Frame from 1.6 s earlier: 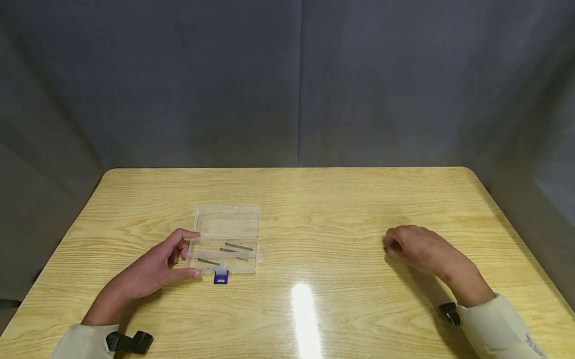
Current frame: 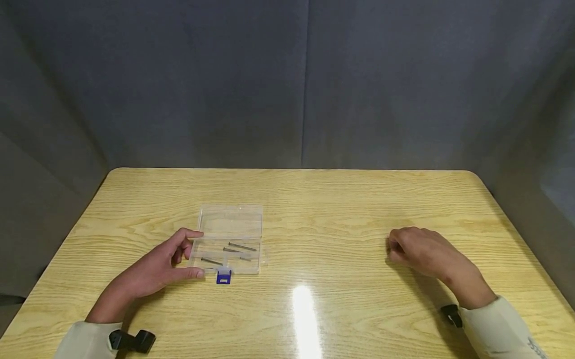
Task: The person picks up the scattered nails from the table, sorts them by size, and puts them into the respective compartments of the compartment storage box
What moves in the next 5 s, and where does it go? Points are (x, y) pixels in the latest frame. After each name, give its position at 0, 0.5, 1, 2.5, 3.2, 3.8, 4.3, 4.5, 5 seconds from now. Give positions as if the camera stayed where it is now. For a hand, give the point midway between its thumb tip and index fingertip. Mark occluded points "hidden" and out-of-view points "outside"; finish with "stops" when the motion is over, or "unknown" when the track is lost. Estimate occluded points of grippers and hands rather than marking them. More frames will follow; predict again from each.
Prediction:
small metal nail: hidden hidden hidden hidden hidden (285, 253) (264, 255) (259, 255) hidden
right hand: (387, 249) (382, 245) (376, 242) (340, 247) (315, 247) (288, 250) (270, 251) (264, 252) (252, 255)

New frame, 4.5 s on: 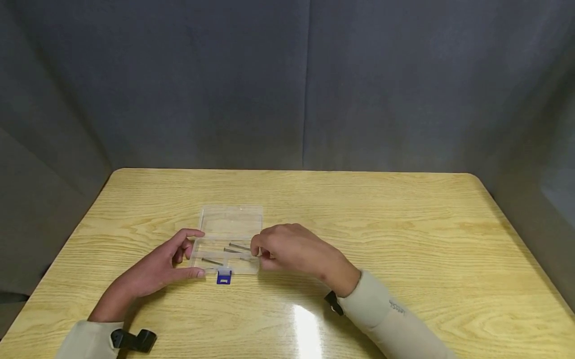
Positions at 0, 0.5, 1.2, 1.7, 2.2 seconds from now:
small metal nail: (259, 255) hidden hidden hidden (242, 267)
right hand: (264, 253) (252, 256) (247, 255) (243, 250) (249, 248)

